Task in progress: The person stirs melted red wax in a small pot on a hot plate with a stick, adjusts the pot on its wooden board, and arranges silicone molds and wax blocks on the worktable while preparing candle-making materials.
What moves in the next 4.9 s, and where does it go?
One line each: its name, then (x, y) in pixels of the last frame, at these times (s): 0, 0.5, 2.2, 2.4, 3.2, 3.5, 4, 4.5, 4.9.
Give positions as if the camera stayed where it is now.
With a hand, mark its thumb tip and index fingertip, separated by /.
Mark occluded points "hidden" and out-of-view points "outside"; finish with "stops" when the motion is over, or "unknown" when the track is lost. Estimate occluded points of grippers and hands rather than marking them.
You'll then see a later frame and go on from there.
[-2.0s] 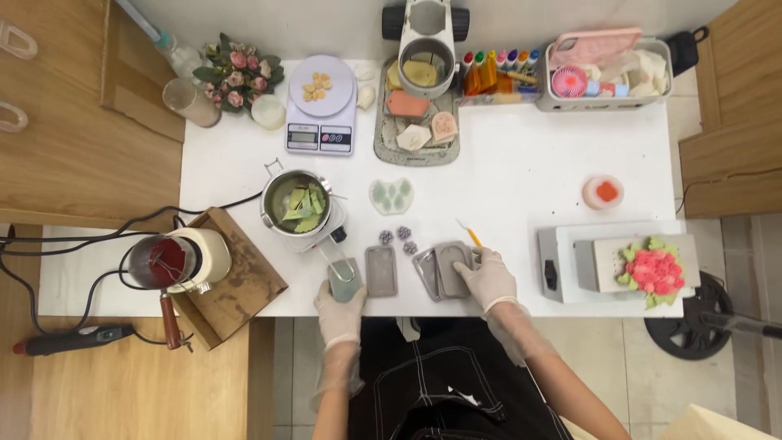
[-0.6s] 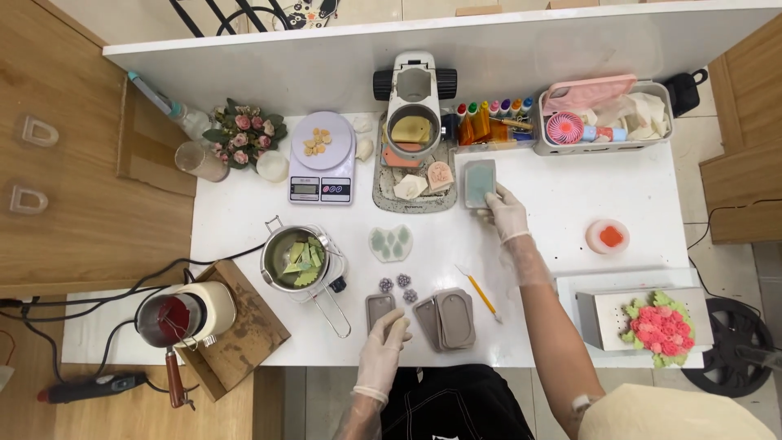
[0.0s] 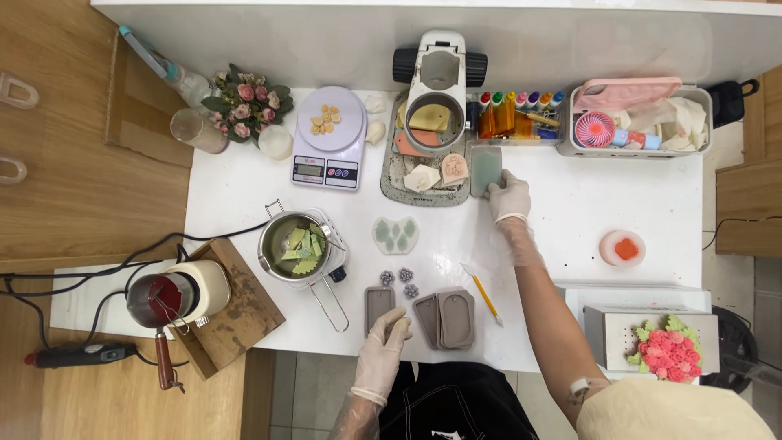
crumpled white tissue: (376, 104) (376, 104) (376, 104) (374, 115) (406, 278) (588, 307) (595, 196) (595, 183) (590, 189)
left hand: (406, 323)/(405, 314) (415, 325)/(413, 315) (386, 354)/(385, 343) unknown
right hand: (492, 185)/(506, 171) (485, 196)/(499, 184) (402, 189)/(402, 180) (370, 121)/(370, 113) (407, 278)/(413, 272) (583, 311)/(594, 302) (608, 203)/(601, 192) (598, 192)/(598, 186) (592, 187)/(592, 182)

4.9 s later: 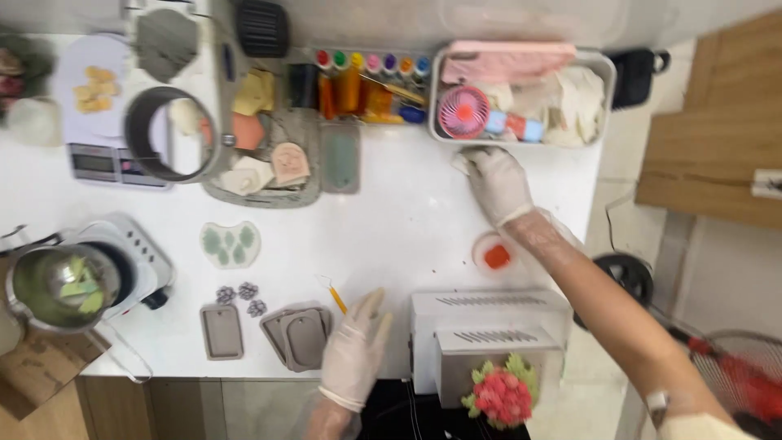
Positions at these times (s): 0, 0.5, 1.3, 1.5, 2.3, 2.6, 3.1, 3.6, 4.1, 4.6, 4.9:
gray rectangular mold filled with green wax: (341, 156) (341, 156) (341, 156) (341, 156) (341, 156) (341, 156) (331, 156) (294, 225) (246, 272) (261, 280) (272, 282)
crumpled white tissue: (463, 161) (425, 259) (407, 239) (441, 159) (375, 205) (411, 141) (375, 132) (353, 118) (322, 123) (327, 135) (337, 225)
left hand: (387, 316)/(377, 288) (432, 259)/(428, 228) (375, 293)/(357, 257) (371, 294)/(351, 258) (364, 291)/(347, 260) (328, 209)/(335, 202) (318, 185)/(326, 185) (282, 260)/(288, 240) (236, 321)/(239, 297) (251, 319)/(256, 294) (260, 318)/(266, 293)
right hand: (462, 162)/(463, 155) (438, 260)/(425, 251) (429, 240)/(409, 234) (449, 184)/(435, 169) (393, 217)/(379, 204) (416, 162)/(413, 148) (394, 157)/(382, 130) (371, 146)/(358, 123) (353, 154)/(329, 135) (360, 169)/(331, 153) (369, 223)/(342, 209)

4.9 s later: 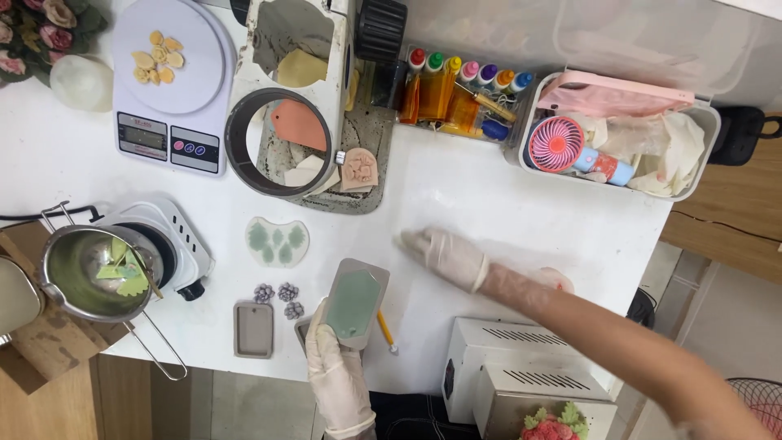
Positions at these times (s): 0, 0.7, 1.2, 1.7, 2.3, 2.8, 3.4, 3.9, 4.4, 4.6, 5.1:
gray rectangular mold filled with green wax: (356, 302) (360, 304) (366, 286) (368, 292) (392, 277) (425, 188) (412, 154) (412, 154) (412, 154) (412, 154) (390, 122)
crumpled white tissue: (407, 241) (429, 160) (438, 197) (433, 230) (458, 200) (494, 191) (583, 190) (570, 194) (397, 287) stops
left hand: (324, 331)/(328, 303) (327, 331)/(331, 304) (337, 313)/(339, 287) (336, 317)/(339, 291) (364, 295)/(366, 274) (405, 212)/(399, 200) (412, 222)/(409, 218) (377, 302)/(371, 286) (271, 358)/(277, 336) (212, 393)/(223, 366) (171, 409)/(182, 389)
right hand: (429, 238)/(404, 221) (443, 184)/(423, 160) (448, 222)/(434, 204) (446, 237)/(430, 219) (465, 212)/(459, 200) (498, 209)/(488, 192) (588, 206)/(574, 184) (571, 208)/(552, 185) (415, 259)/(407, 238) (453, 149)/(455, 131) (416, 118)/(410, 101)

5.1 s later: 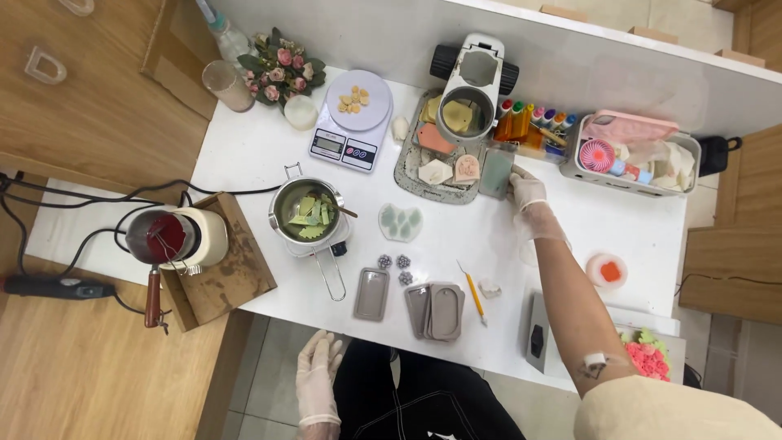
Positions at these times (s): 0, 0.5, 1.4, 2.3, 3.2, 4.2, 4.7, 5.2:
yellow-handled craft spatula: (473, 293) (473, 293) (473, 293) (473, 293) (474, 269) (186, 306) (201, 261) (209, 262)
left hand: (321, 342)/(323, 335) (248, 364)/(240, 355) (89, 294)/(99, 283) (144, 285)/(153, 276) (141, 290)/(152, 283) stops
right hand: (510, 175)/(504, 166) (535, 177)/(547, 168) (188, 256)/(184, 260) (197, 258)/(212, 259) (474, 280)/(480, 273) (187, 313)/(186, 291) (194, 275)/(207, 272) (202, 274)/(220, 270)

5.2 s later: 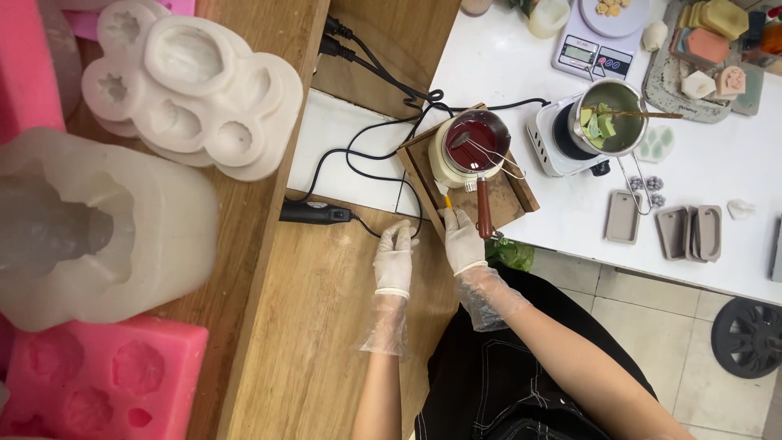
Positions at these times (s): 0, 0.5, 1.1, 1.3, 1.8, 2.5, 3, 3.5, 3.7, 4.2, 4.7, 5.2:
yellow-handled craft spatula: (448, 202) (449, 201) (453, 200) (453, 200) (449, 200) (445, 204) (451, 197) (497, 193) (502, 180) (498, 176) (528, 158) (510, 193)
wire-handled metal stirring spoon: (489, 155) (489, 155) (489, 155) (489, 155) (489, 155) (489, 155) (489, 155) (489, 155) (489, 155) (489, 155) (500, 142) (496, 135)
left hand: (405, 229)/(408, 223) (403, 231)/(407, 226) (404, 220)/(400, 210) (417, 177)/(410, 167) (402, 184)/(401, 177) (403, 191)/(403, 187) (413, 198)/(417, 194) (434, 186)/(460, 199) (478, 196)/(491, 203) (483, 198)/(498, 208) (488, 203)/(506, 210) (483, 205)/(495, 208)
right hand: (448, 214)/(455, 210) (445, 212)/(442, 215) (450, 210)/(440, 213) (450, 212)/(442, 212) (446, 212)/(434, 212) (447, 217)/(434, 215) (448, 210)/(435, 211) (498, 214)/(482, 207) (503, 194)/(507, 172) (525, 204)/(508, 164) (575, 180)/(536, 146) (521, 216)/(507, 185)

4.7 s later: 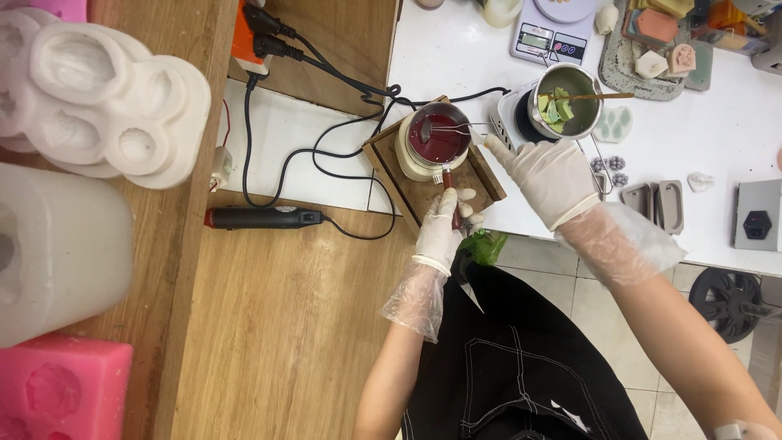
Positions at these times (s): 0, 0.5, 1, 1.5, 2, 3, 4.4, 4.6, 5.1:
yellow-handled craft spatula: (481, 142) (466, 179) (420, 215) (422, 194) (418, 186) (425, 186) (421, 177) stops
left hand: (450, 190)/(468, 196) (444, 193)/(458, 195) (386, 185)/(393, 177) (384, 179)/(389, 177) (378, 182)/(383, 179) (405, 190)/(393, 152) (418, 194)/(398, 154) stops
right hand: (530, 162)/(490, 130) (479, 202)/(464, 170) (425, 233)/(425, 207) (429, 199)/(417, 191) (423, 193)/(410, 181) (432, 213)/(434, 181) (427, 197)/(427, 174) stops

